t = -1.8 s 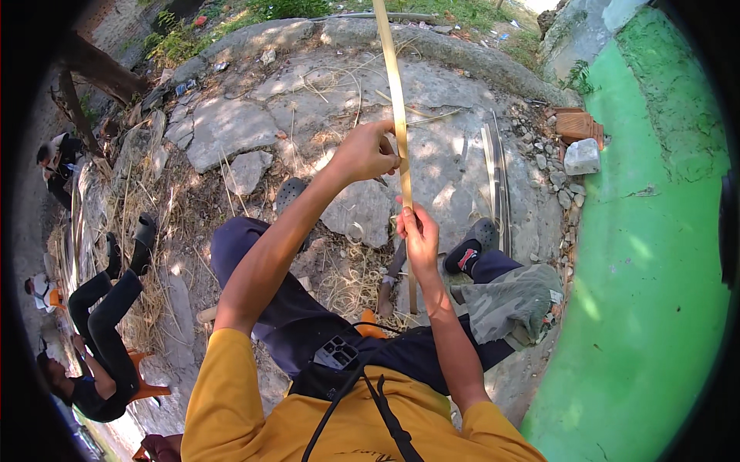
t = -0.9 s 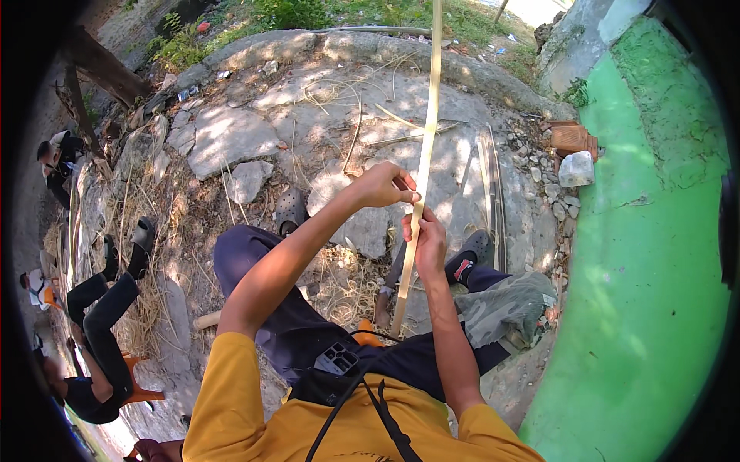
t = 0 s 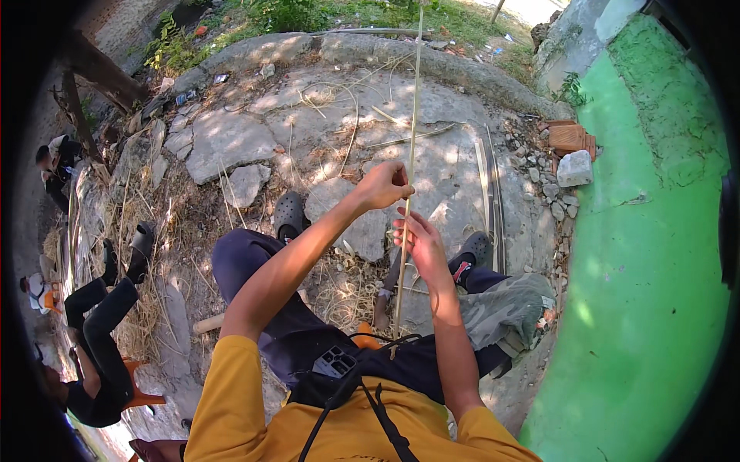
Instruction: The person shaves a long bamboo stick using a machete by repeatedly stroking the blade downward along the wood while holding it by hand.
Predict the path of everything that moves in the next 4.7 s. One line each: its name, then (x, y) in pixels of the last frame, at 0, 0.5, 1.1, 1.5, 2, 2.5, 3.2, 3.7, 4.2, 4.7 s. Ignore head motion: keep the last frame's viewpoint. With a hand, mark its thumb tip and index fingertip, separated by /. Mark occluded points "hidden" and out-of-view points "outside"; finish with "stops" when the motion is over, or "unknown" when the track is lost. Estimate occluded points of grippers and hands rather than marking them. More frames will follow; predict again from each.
long bamboo strip: (410, 173) (414, 167) (409, 164) (416, 137) (408, 106) (412, 103) (414, 102) (460, 94) (472, 82) (373, 90)
left hand: (412, 189)/(402, 185) (415, 185)/(409, 171) (411, 184)/(408, 169) (422, 180)/(398, 146) (400, 140)/(399, 130) (396, 147)/(403, 128) (398, 136)/(400, 120) (387, 143)/(394, 141) (405, 158)/(394, 131) (387, 126)/(389, 113)
right hand: (411, 215)/(401, 208) (410, 218)/(400, 209) (405, 218)/(397, 208) (397, 223)/(391, 213) (395, 227)/(395, 217) (402, 224)/(392, 216) (408, 222)/(394, 218) (425, 215)/(413, 206) (428, 215)/(422, 200) (390, 221)/(391, 208)

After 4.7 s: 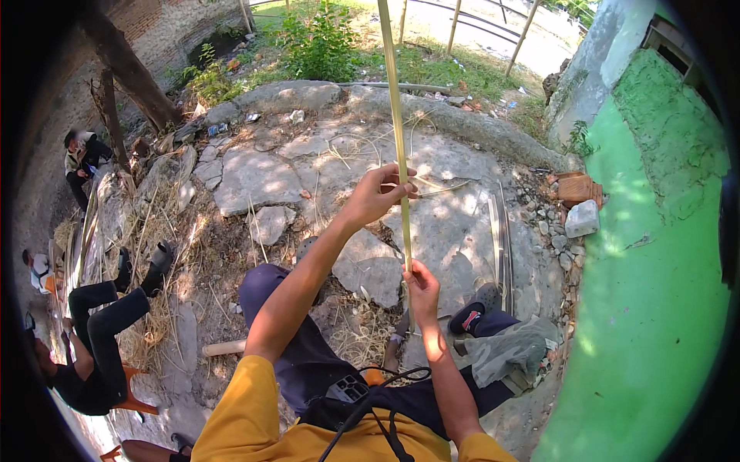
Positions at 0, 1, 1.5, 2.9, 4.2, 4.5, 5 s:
long bamboo strip: (400, 150) (324, 160) (322, 168) (329, 145) (339, 188) (344, 190) (337, 192)
machete with wooden handle: (402, 326) (409, 314) (409, 316) (419, 267) (375, 241) (379, 240) (370, 235)
left hand: (411, 184)/(413, 172) (370, 183)/(374, 171) (331, 165)/(359, 166) (361, 135)/(356, 165) (341, 151)/(340, 189) (351, 157)/(346, 192) (340, 153)/(335, 189)
right hand: (407, 270)/(409, 258) (384, 342)/(400, 343) (385, 343)/(401, 344) (404, 295)/(400, 303) (362, 294)/(364, 297) (364, 291)/(369, 297) (357, 290)/(363, 292)

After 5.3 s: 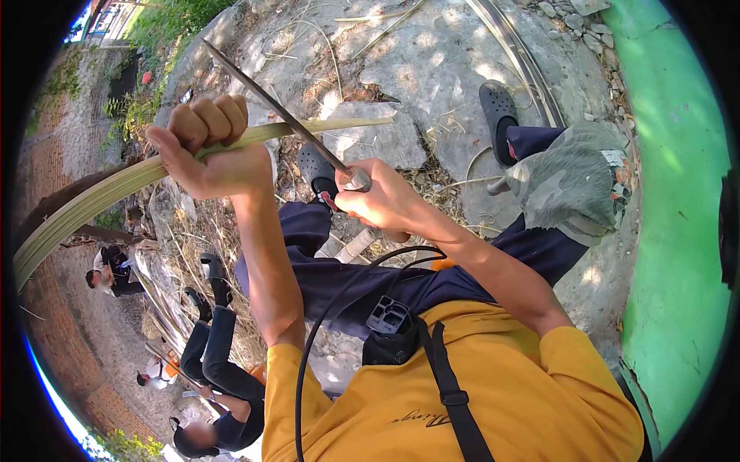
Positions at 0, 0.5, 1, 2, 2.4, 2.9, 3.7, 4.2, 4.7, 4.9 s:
long bamboo strip: (191, 154) (193, 144) (185, 142) (189, 131) (168, 132) (167, 121) (172, 112) (178, 98) (176, 114) (175, 121)
machete with wooden handle: (303, 132) (330, 133) (330, 128) (343, 126) (300, 116) (354, 119) (358, 119) (363, 122) (326, 106) (360, 110)
left hand: (144, 133)/(197, 147) (155, 118)/(200, 138) (154, 108)/(192, 131) (166, 102)/(199, 126) (164, 100)/(191, 121) (182, 93)/(201, 117) (191, 81)/(211, 115) (193, 75)/(216, 108) (184, 80)/(210, 114) (184, 85)/(211, 118)
right hand: (345, 196)/(354, 196) (355, 185)/(364, 189) (346, 176)/(356, 180) (360, 172)/(367, 172) (335, 182)/(340, 183) (377, 167)/(381, 166) (377, 160)/(381, 160) (376, 161)/(381, 160) (348, 161)/(355, 162) (382, 155)/(385, 156)

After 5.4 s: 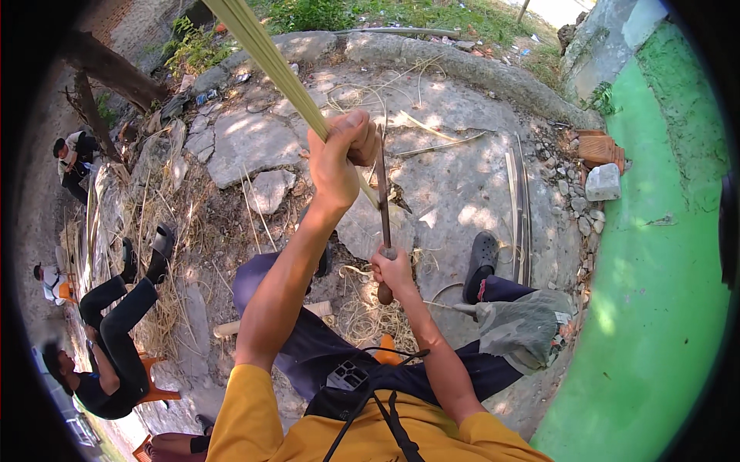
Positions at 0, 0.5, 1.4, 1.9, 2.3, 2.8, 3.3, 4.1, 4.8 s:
long bamboo strip: (318, 125) (318, 130) (305, 138) (307, 139) (327, 148) (292, 137) (295, 136) (329, 132) (318, 126)
machete with wooden handle: (384, 208) (380, 192) (378, 209) (370, 214) (374, 214) (377, 211) (377, 211) (383, 227) (385, 225)
left hand: (354, 108)/(340, 147) (354, 112)/(341, 151) (324, 110)/(320, 146) (327, 107)/(320, 143) (344, 106)/(334, 139) (298, 99)/(295, 131) (302, 93)/(298, 126) (326, 91)/(316, 122) (334, 81)/(324, 112)

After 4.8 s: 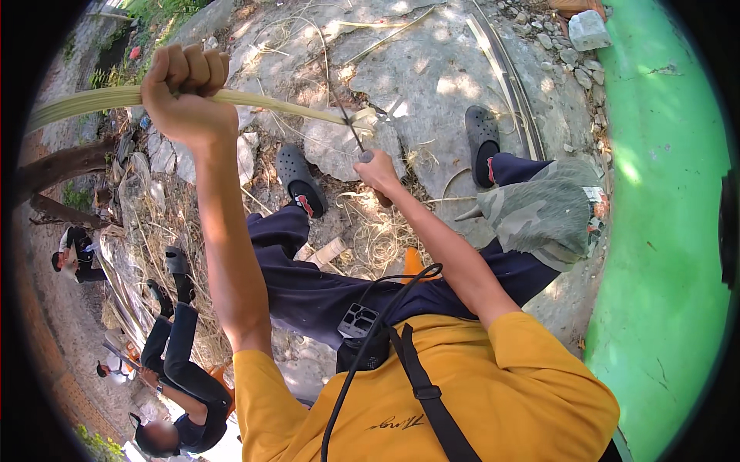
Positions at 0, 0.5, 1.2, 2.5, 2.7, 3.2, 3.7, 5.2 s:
long bamboo strip: (179, 95) (278, 17) (284, 50) (276, 71) (279, 71) (265, 88) (254, 81) (249, 74)
machete with wooden handle: (356, 139) (361, 110) (343, 96) (369, 130) (343, 110) (335, 118) (338, 122) (367, 142)
left hand: (167, 46)/(179, 78) (300, 21)/(274, 14) (296, 19)/(303, 60) (282, 38)/(281, 69) (289, 39)/(285, 69) (267, 50)/(267, 80) (256, 46)/(256, 73) (257, 43)/(257, 70)
right hand: (356, 164)/(361, 164) (365, 146)/(368, 151) (346, 144)/(355, 143) (368, 164)/(369, 169) (346, 153)/(350, 159) (339, 156)/(343, 159) (344, 152)/(349, 152) (365, 162)/(367, 167)

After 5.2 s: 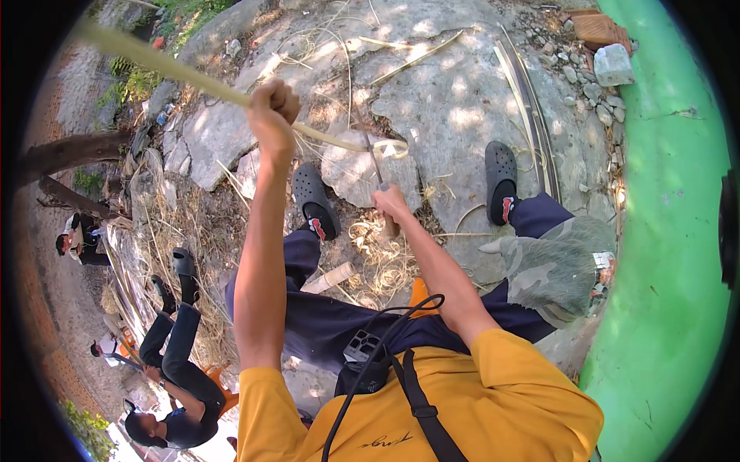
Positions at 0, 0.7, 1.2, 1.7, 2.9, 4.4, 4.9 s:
long bamboo strip: (260, 107) (291, 70) (265, 63) (254, 62) (284, 146) (242, 126) (237, 156)
machete with wooden handle: (377, 171) (383, 174) (386, 176) (373, 151) (374, 165) (380, 184) (386, 191)
left hand: (269, 74)/(269, 103) (325, 50)/(321, 75) (277, 32)/(290, 62) (253, 43)/(275, 77) (237, 74)/(254, 102) (234, 87)/(244, 124) (216, 116)/(234, 149)
right hand: (373, 191)/(376, 196) (386, 201)/(392, 205) (389, 207)/(395, 209) (377, 190)/(381, 193) (373, 208)/(378, 213) (381, 214)/(386, 212) (391, 223)/(395, 222)

